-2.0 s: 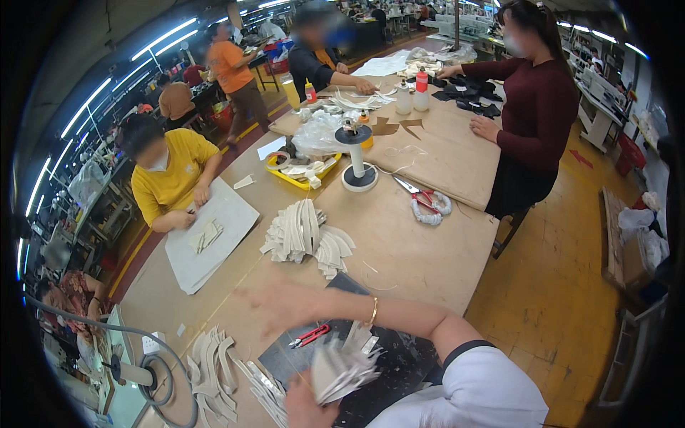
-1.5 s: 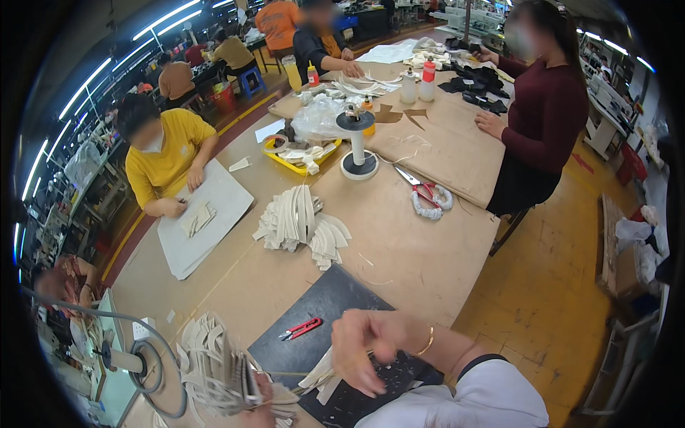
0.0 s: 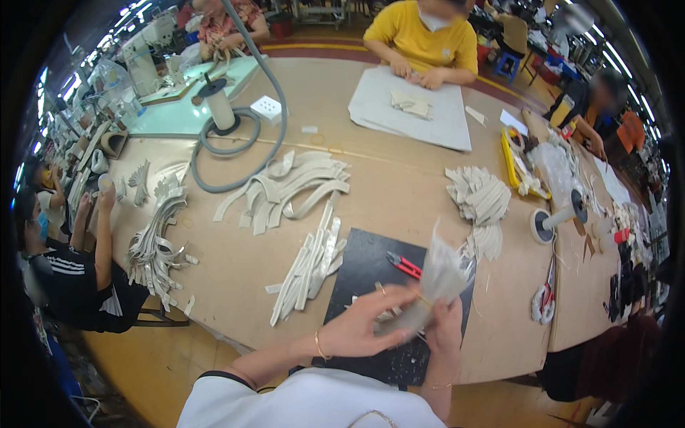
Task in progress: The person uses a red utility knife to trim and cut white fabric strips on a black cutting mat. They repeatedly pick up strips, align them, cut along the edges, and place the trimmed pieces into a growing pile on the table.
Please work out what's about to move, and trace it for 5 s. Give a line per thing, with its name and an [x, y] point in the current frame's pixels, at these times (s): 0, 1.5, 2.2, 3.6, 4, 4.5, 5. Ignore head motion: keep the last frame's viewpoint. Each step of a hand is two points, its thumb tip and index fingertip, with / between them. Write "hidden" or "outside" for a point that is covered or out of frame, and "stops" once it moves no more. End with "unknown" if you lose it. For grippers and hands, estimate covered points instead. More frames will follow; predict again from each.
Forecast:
rubber-banded bundle of white strips: [432, 291] [363, 228] [223, 170] [198, 188] stops
red thread snips: [405, 264] [405, 264] [405, 264] [400, 261] [455, 270] [552, 263] [539, 224]
small loose stack of white strips: [390, 316] [390, 316] [390, 316] [390, 316] [409, 313] [390, 273] [388, 275]
left hand: [403, 330]/[410, 281] [348, 268]/[359, 256] [198, 198]/[188, 194] [300, 265]/[299, 260] [395, 324]/[401, 299] [365, 286]/[367, 264] [364, 286]/[367, 254]
right hand: [434, 301]/[433, 276] [421, 303]/[434, 278] [414, 306]/[423, 285] [400, 266]/[407, 254] [454, 271]/[460, 269] [541, 255]/[541, 267] [537, 227]/[540, 232]

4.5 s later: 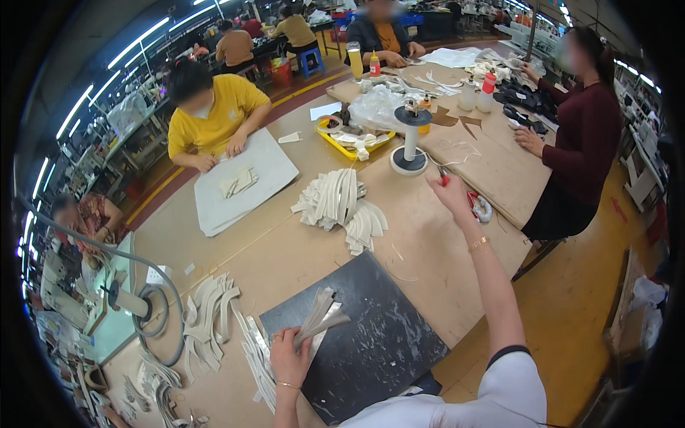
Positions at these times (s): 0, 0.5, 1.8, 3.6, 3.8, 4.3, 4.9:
red thread snips: [443, 175] [408, 160] [421, 391] [414, 194] [416, 180] [421, 181] [548, 279]
thin white tape: [455, 158] hidden [414, 307] [351, 313] [357, 309] [358, 311] [384, 346]
left hand: [313, 344]/[298, 328] [303, 347]/[281, 326] [405, 319]/[416, 321] outside outside outside outside
right hand: [429, 181]/[439, 188] [409, 163]/[417, 163] [421, 388]/[411, 381] [406, 168]/[400, 172] [410, 161]/[404, 163] [411, 163]/[410, 167] [535, 279]/[535, 283]

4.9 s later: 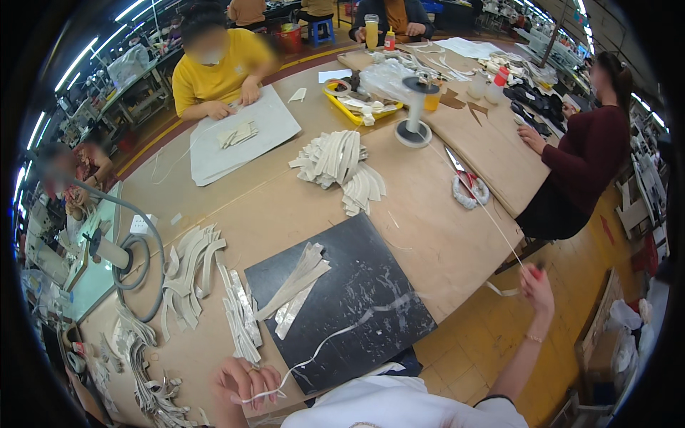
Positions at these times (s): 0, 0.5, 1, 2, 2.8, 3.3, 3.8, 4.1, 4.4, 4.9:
red thread snips: [536, 272] [558, 382] [500, 297] [480, 331] [345, 337] [348, 325] [343, 333] [375, 326] [441, 310] [505, 318]
small loose stack of white strips: [296, 287] [296, 287] [296, 287] [296, 287] [296, 287] [296, 287] [296, 287] [296, 287] [299, 279] [295, 265]
thin white tape: [369, 315] [449, 402] [376, 347] [378, 347] [304, 341] [314, 337] [311, 339] [345, 331] [399, 321] [446, 333]
left hand: [235, 403]/[244, 405] [299, 378]/[304, 387] [344, 354]/[351, 363] [308, 333]/[319, 338] [282, 338]/[296, 326] [295, 336]/[309, 330] [307, 345]/[308, 342] [309, 315]/[307, 310] [318, 279]/[313, 270] [303, 254]/[296, 247]
right hand: [524, 269]/[523, 273] [548, 378]/[547, 382] [479, 298]/[477, 293] [455, 349]/[455, 347] [321, 350]/[320, 346] [327, 348]/[329, 350] [320, 350]/[317, 345] [356, 339]/[354, 335] [417, 326]/[418, 324] [485, 338]/[479, 338]

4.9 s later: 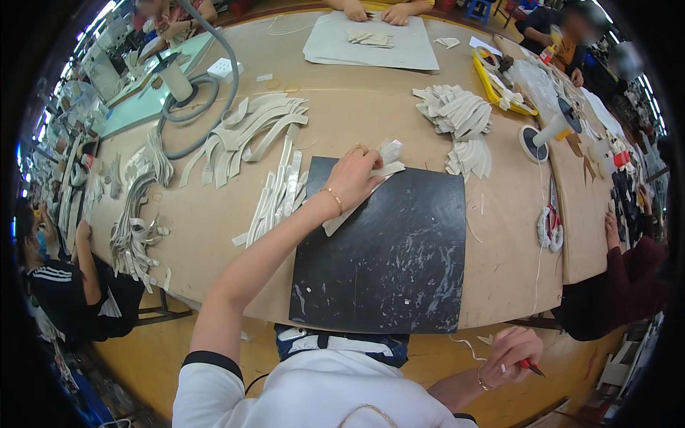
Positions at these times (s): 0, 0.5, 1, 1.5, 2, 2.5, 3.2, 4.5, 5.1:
red thread snips: [528, 366] [480, 324] [460, 308] [446, 303] [498, 321] [526, 341] [419, 358] [374, 278] [369, 278]
small loose stack of white strips: [365, 184] [364, 176] [365, 175] [350, 187] stops
single white fabric strip: hidden hidden hidden [359, 239] [395, 263] [402, 245] [378, 274] [373, 266] [371, 265]
thin white tape: [471, 345] [447, 315] [424, 300] [408, 297] [466, 321] [461, 337] [381, 355] [344, 270] [340, 272]
left hand: [380, 178]/[378, 168] [369, 183]/[372, 173] [365, 188]/[373, 181] [345, 242]/[347, 239] [363, 272]/[365, 265] [397, 254]/[416, 236] [375, 320]/[385, 278] [333, 274]/[329, 263] [333, 275]/[330, 268]
right hand: [499, 373]/[494, 370] [451, 325]/[448, 323] [429, 310]/[426, 309] [416, 308]/[412, 305] [461, 332]/[461, 328] [489, 360]/[484, 356] [390, 365]/[387, 360] [353, 280]/[356, 274] [348, 282]/[348, 274]

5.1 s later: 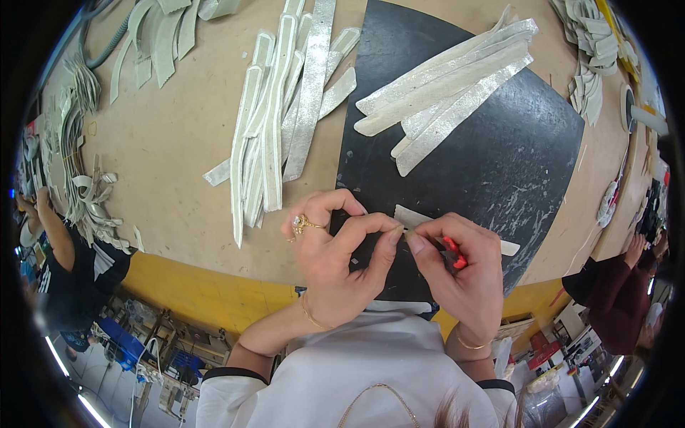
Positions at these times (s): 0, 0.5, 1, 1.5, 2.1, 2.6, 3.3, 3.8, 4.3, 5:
red thread snips: [452, 253] [444, 249] [443, 239] [440, 236] [471, 244] [460, 242] [465, 252] [509, 257] [510, 258] [487, 307]
single white fabric strip: [458, 231] [458, 231] [458, 231] [460, 231] [447, 232] [448, 233] [446, 231] [443, 230] stops
thin white tape: [405, 230] [400, 225] [407, 213] [411, 213] [423, 218] [415, 215] [425, 223] [453, 228] [458, 230] [453, 262]
left hand: [391, 232]/[389, 224] [380, 244]/[390, 230] [376, 246]/[395, 222] [376, 240]/[394, 210] [369, 225]/[393, 207] [370, 244]/[386, 218] [399, 256]/[408, 218] [391, 250]/[405, 209] [389, 246]/[418, 214] [407, 258]/[438, 217]
right hand: [415, 249]/[418, 236] [420, 234]/[421, 230] [421, 224]/[425, 225] [419, 231]/[424, 225] [450, 233]/[454, 238] [449, 234]/[452, 237] [452, 248]/[459, 244] [490, 250]/[493, 252] [494, 252]/[496, 254] [480, 284]/[487, 281]

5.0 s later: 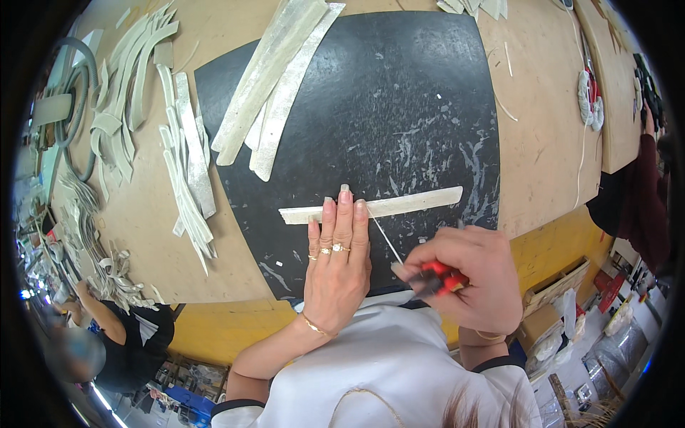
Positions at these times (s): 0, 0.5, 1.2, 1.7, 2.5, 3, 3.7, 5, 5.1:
red thread snips: [437, 278] [477, 197] [470, 195] [408, 230] [440, 188] [434, 185] stops
single white fabric strip: [372, 208] [368, 209] [365, 209] [335, 227] [337, 230] [339, 227] [336, 230] [339, 235] [339, 229]
thin white tape: [386, 240] [409, 197] [419, 195] [379, 213] [389, 196] [384, 193] [385, 195] [389, 196] [389, 190]
left hand: [355, 250]/[356, 200] [362, 248]/[369, 201] [372, 241]/[403, 197] [340, 261]/[350, 215] [367, 246]/[368, 208] [365, 240]/[387, 197] [398, 263]/[403, 215] [398, 228]/[398, 192] [399, 225]/[400, 190]
right hand: [418, 255]/[424, 249] [454, 197]/[463, 195] [449, 195]/[461, 193] [399, 234]/[408, 221] [420, 185]/[436, 182] [416, 183]/[434, 179] [417, 189]/[427, 178] [429, 193]/[432, 177] [429, 192]/[432, 176]

